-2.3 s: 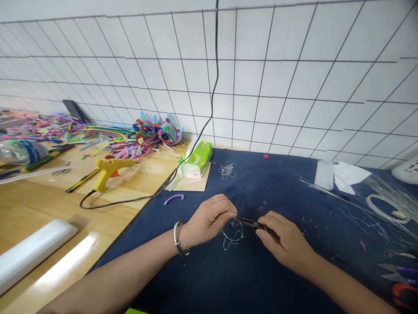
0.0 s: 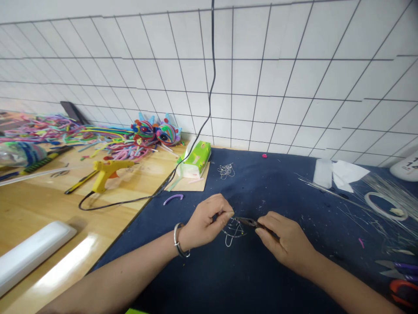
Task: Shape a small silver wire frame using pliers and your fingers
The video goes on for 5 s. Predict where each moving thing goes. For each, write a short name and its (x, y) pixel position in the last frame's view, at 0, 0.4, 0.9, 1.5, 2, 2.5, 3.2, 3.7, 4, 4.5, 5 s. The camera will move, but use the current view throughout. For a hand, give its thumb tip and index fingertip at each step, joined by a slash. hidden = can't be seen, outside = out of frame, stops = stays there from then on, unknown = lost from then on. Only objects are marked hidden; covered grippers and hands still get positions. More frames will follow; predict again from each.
round silver wire frame with beads: (233, 229) (233, 226) (233, 230) (217, 223) (216, 220) (214, 220) (215, 221) (215, 222) (216, 223) (218, 232) (215, 231)
needle-nose pliers with yellow-black handles: (253, 223) (253, 222) (254, 223) (255, 220) (253, 220) (247, 209) (253, 219) (251, 221) stops
left hand: (230, 214)/(230, 220) (230, 212)/(230, 217) (232, 214)/(232, 218) (221, 204)/(222, 209) (221, 204)/(222, 208) (217, 202)/(219, 207) (219, 203)/(220, 208) (219, 204)/(222, 209) (218, 206)/(230, 210) (220, 225)/(229, 222) (221, 222)/(226, 225)
right hand: (261, 231)/(258, 231) (262, 228)/(260, 231) (260, 230)/(258, 232) (261, 225)/(261, 224) (257, 221)/(261, 226) (252, 212)/(254, 211) (261, 221)/(259, 215) (258, 225)/(255, 220) (260, 227)/(257, 222) (258, 225)/(257, 231) (257, 226)/(257, 231)

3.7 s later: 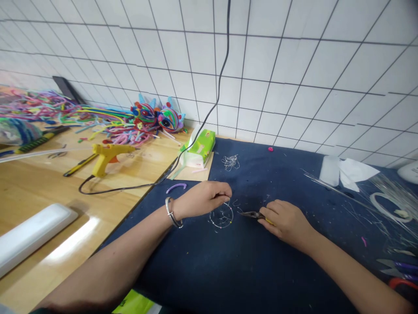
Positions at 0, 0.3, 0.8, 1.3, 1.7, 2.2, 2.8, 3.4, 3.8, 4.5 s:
round silver wire frame with beads: (221, 215) (222, 216) (224, 225) (221, 224) (225, 226) (225, 228) (228, 244) (232, 221) (236, 221) (240, 219)
needle-nose pliers with yellow-black handles: (256, 215) (259, 216) (260, 216) (258, 217) (260, 221) (263, 220) (261, 232) (262, 213) (261, 213) (266, 211)
small bent silver wire piece: (239, 211) (241, 210) (242, 209) (241, 209) (241, 214) (245, 215) (244, 231) hidden hidden hidden
left hand: (226, 197)/(229, 201) (225, 199)/(237, 203) (226, 217)/(235, 215) (227, 215)/(232, 218) (232, 218)/(240, 217) (234, 219)/(237, 221) (239, 238)/(244, 238) (242, 209)/(242, 208) (244, 209)/(244, 209) (244, 208)/(246, 209)
right hand: (264, 220)/(261, 214) (267, 222)/(263, 217) (265, 221)/(263, 226) (264, 221)/(263, 226) (264, 225)/(262, 231) (268, 224)/(269, 236) (269, 235)/(270, 247) (267, 221)/(263, 223) (267, 222)/(263, 216) (272, 219)/(266, 214)

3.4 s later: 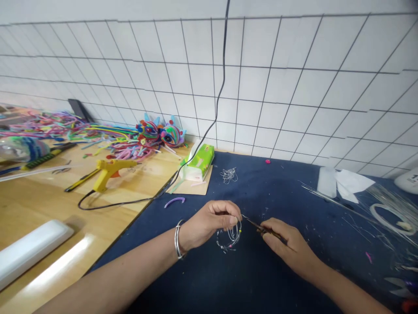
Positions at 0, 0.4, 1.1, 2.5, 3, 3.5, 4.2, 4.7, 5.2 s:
round silver wire frame with beads: (229, 235) (232, 235) (237, 233) (236, 233) (236, 232) (238, 235) (237, 236) (237, 234) (237, 233)
right hand: (264, 234)/(260, 237) (264, 236)/(260, 230) (269, 232)/(264, 227) (268, 234)/(264, 228) (268, 234)/(264, 227) (268, 237)/(264, 230) (267, 238)/(263, 231) (267, 235)/(264, 236) (266, 234)/(263, 243)

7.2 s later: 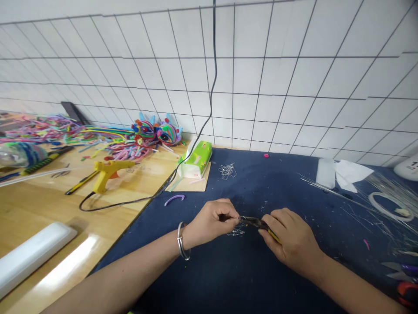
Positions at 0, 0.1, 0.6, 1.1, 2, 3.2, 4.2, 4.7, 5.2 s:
round silver wire frame with beads: (236, 229) (236, 229) (235, 233) (236, 232) (238, 230) (238, 224) (230, 222) stops

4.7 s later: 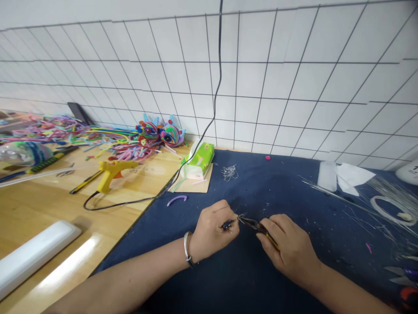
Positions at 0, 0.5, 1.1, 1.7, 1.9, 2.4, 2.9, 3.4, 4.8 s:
needle-nose pliers with yellow-black handles: (255, 225) (256, 226) (255, 226) (255, 227) (256, 226) (257, 225) (262, 221) (263, 221) (261, 223)
left hand: (233, 219)/(236, 225) (233, 219)/(237, 225) (234, 220)/(235, 228) (236, 221)/(236, 229) (233, 220)/(235, 225) (236, 221)/(235, 226) (238, 213)/(234, 218) (242, 217)/(242, 219) (239, 218)/(240, 223)

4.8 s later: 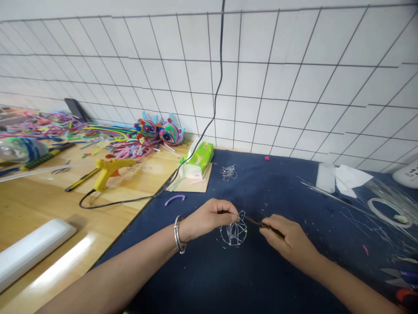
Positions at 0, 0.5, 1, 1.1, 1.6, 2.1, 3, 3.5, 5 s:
left hand: (238, 218)/(239, 223) (237, 225)/(238, 232) (237, 222)/(238, 228) (237, 221)/(237, 227) (236, 218)/(238, 222) (240, 224)/(243, 224) (241, 222)/(241, 225) (240, 224)/(240, 227) (236, 227)/(238, 232)

